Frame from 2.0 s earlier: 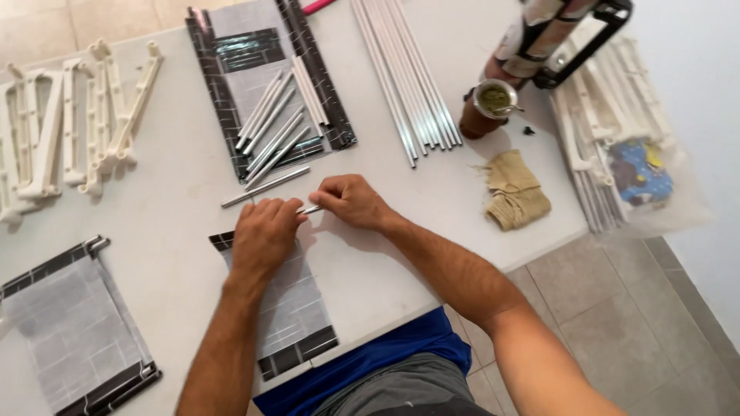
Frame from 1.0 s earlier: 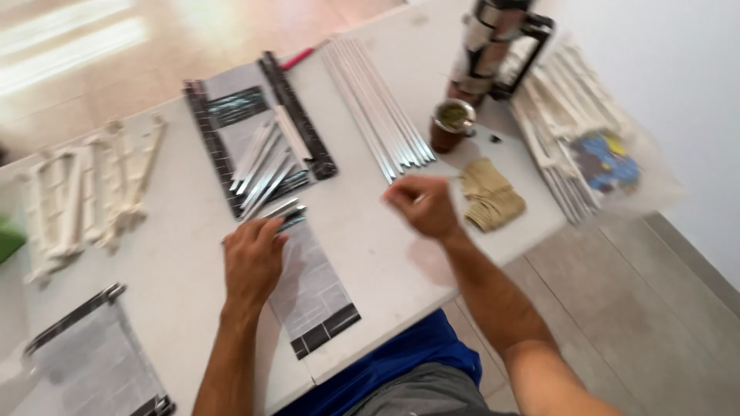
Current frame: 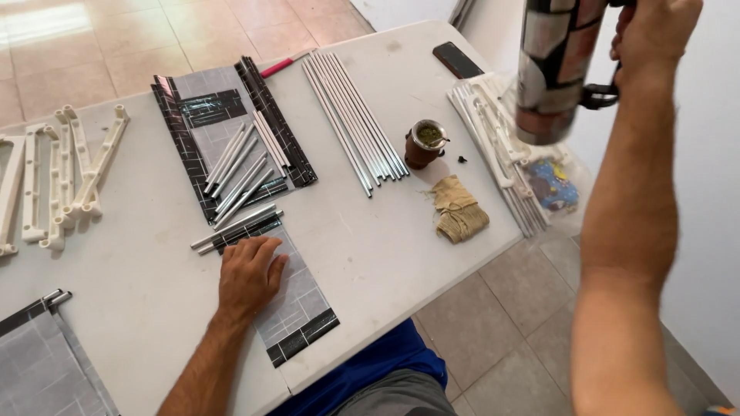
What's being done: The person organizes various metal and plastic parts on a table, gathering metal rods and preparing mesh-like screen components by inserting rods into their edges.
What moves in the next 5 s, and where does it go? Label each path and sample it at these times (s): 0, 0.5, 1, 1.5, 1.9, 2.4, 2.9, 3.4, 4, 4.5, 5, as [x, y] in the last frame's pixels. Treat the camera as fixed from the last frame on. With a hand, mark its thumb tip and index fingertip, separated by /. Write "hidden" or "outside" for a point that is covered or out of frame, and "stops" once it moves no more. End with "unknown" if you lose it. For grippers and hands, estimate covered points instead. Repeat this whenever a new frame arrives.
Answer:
steel thermos with stickers: [555, 64] [534, 162] [522, 164] [517, 162] [514, 158] [521, 161] [525, 158] [524, 157] [513, 169] [535, 80] [469, 56]
right hand: outside/[627, 24] [547, 108]/[576, 142] [525, 118]/[564, 146] [512, 114]/[549, 146] [509, 111]/[549, 142] [508, 112]/[548, 145] [509, 112]/[539, 143] [505, 111]/[538, 142] [523, 125]/[543, 154] [617, 46]/[583, 82] [512, 50]/[499, 69]

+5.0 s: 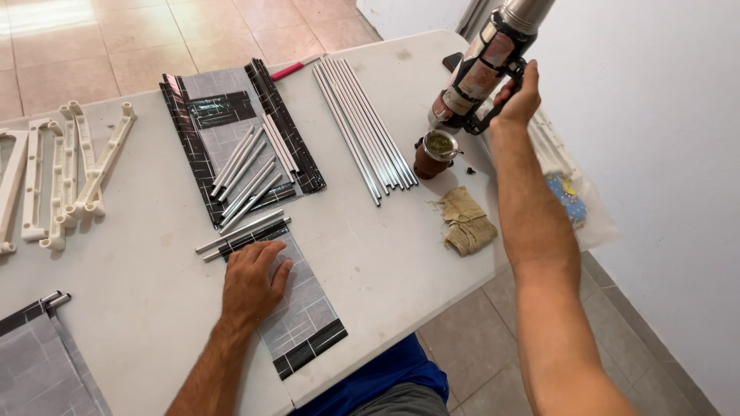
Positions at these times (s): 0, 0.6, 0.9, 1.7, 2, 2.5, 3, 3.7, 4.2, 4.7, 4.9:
steel thermos with stickers: [486, 66] [432, 128] stops
brown mate cup with straw: [435, 154] [435, 154] [434, 156] [439, 173] [396, 255] [351, 350] [347, 353] [357, 330] [431, 193] stops
left hand: [288, 264]/[284, 246] [286, 263]/[281, 244] [288, 260]/[282, 244] [286, 260]/[281, 244] [284, 262]/[280, 244] [288, 254]/[283, 236] [289, 255]/[283, 237] [287, 254]/[283, 235] [287, 257]/[281, 238] [271, 231]/[264, 218] [252, 207]/[248, 208]
right hand: [529, 62]/[515, 81] [511, 90]/[505, 97] [433, 172]/[455, 117] [427, 192]/[459, 131] [386, 277]/[410, 201] [337, 390]/[350, 285] [340, 361]/[347, 294] [356, 361]/[354, 271] [419, 205]/[447, 161] [420, 202]/[448, 160] [432, 206]/[466, 165]

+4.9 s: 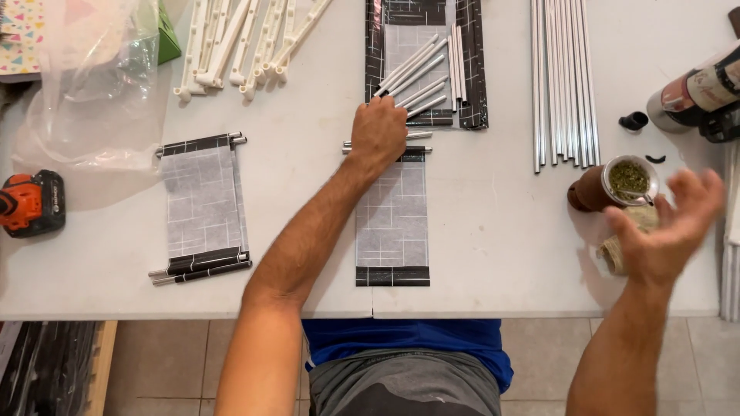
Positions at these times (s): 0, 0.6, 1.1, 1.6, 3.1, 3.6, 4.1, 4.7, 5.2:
gray fabric panel with black hems: [392, 217] [392, 217] [392, 217] [389, 231] [392, 226] [393, 226] [392, 227] [393, 229] [399, 235]
short metal rod: [407, 136] [401, 147] [456, 260] [513, 288] [458, 309] [460, 311] [456, 311] [453, 308] [447, 305]
left hand: [402, 126]/[397, 126] [403, 145]/[401, 141] [443, 258]/[444, 251] [416, 321]/[411, 293] [404, 289]/[405, 279] [403, 289]/[406, 278] [402, 290]/[405, 279] [405, 292]/[408, 281] [422, 304]/[415, 292]
right hand: [614, 206]/[703, 175] [507, 257]/[533, 254] [462, 256]/[455, 248] [502, 287]/[515, 293] [471, 321]/[465, 306] [472, 322]/[466, 307] [469, 326]/[464, 310] [475, 318]/[466, 307] [467, 305]/[461, 299]

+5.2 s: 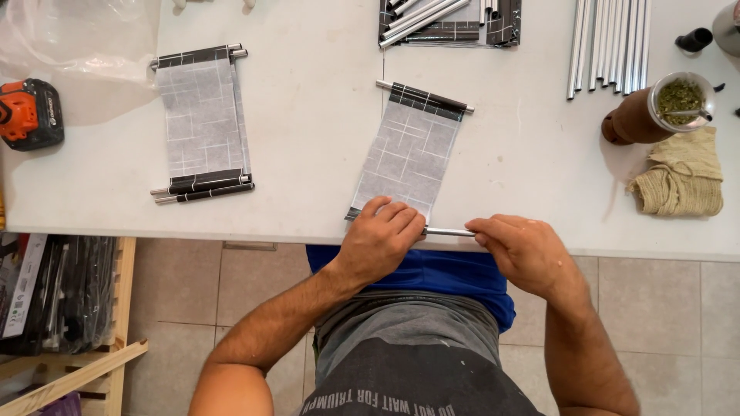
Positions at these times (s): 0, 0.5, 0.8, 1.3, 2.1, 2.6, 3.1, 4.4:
gray fabric panel with black hems: [407, 159] [420, 164] [412, 158] [324, 132] [205, 128] stops
short metal rod: [424, 98] [424, 98] [419, 90] [289, 53] [185, 58] stops
short metal rod: [453, 232] [398, 230] [379, 219] [316, 209] [207, 189] stops
short metal rod: hidden hidden hidden hidden hidden [422, 30] [459, 51] [513, 6]
bunch of short metal rods: [422, 15] [422, 15] [422, 15] [422, 15] [422, 15] [422, 15] outside outside
left hand: [428, 230]/[420, 219] [450, 227]/[446, 225] [424, 226]/[424, 223] [345, 210]/[348, 204] [294, 161]/[290, 143] [411, 97]/[414, 92] [438, 7]/outside outside
right hand: [474, 233]/[469, 227] [445, 215]/[436, 177] [458, 120]/[461, 88] [356, 69]/[347, 55] [347, 10]/outside [441, 32]/[438, 17] [484, 53]/[477, 55] [518, 34]/[516, 24]

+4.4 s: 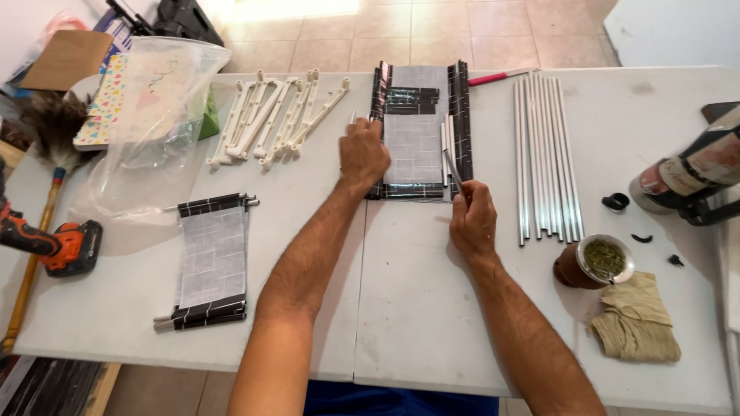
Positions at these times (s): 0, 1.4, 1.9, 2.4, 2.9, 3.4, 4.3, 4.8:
gray fabric panel with black hems: [413, 148] [413, 148] [421, 149] [396, 240] [389, 298] [388, 310] [361, 282] [349, 284]
short metal rod: [456, 176] [474, 167] [483, 167] [480, 169] [430, 206] [403, 241] [399, 228] [389, 228]
bunch of short metal rods: [363, 125] [355, 148] [348, 144] stops
left hand: [379, 147]/[380, 135] [350, 139]/[342, 117] [427, 190]/[424, 187] [409, 283]/[402, 286] [400, 252]/[405, 222] [382, 256]/[392, 248] [366, 228]/[383, 228] [377, 247]/[389, 235]
right hand: [462, 194]/[460, 187] [475, 190]/[476, 181] [481, 190]/[482, 181] [477, 189]/[479, 182] [445, 213]/[443, 209] [405, 248]/[417, 240] [418, 237]/[416, 233] [416, 234]/[412, 230]

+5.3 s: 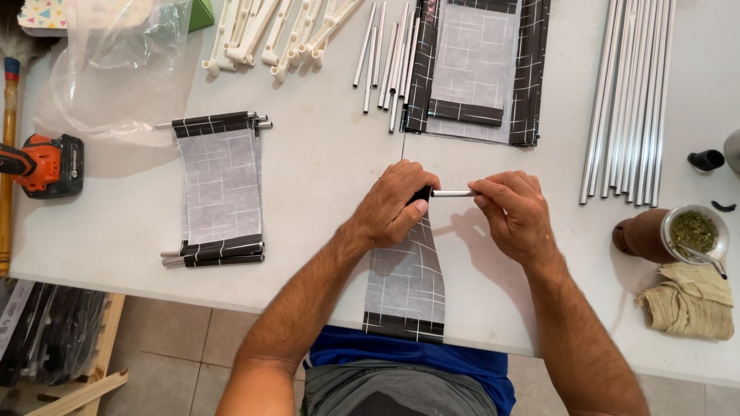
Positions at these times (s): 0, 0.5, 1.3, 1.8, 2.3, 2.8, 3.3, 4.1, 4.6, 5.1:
gray fabric panel with black hems: [405, 266] [404, 268] [405, 280] [425, 292] [436, 292] [436, 292] [436, 292] [423, 252] stops
short metal rod: [457, 193] [455, 194] [459, 211] [433, 223] [441, 231] stops
short metal rod: [397, 101] [397, 101] [397, 101] [397, 101] [401, 96] [383, 123] [485, 212] [485, 316] [473, 320] [469, 310]
left hand: [426, 205]/[440, 191] [425, 205]/[441, 190] [445, 205]/[455, 187] [473, 197]/[476, 190] [401, 126]/[390, 114] [369, 154]/[361, 143] [441, 263]/[432, 238] [424, 298]/[421, 290] stops
right hand: [475, 193]/[470, 187] [477, 192]/[473, 187] [476, 204]/[480, 198] [523, 193]/[482, 151] [517, 185]/[509, 147] [504, 190]/[499, 158] [470, 217]/[454, 208] [484, 324]/[483, 307] [477, 331]/[468, 316] [481, 323]/[474, 307]

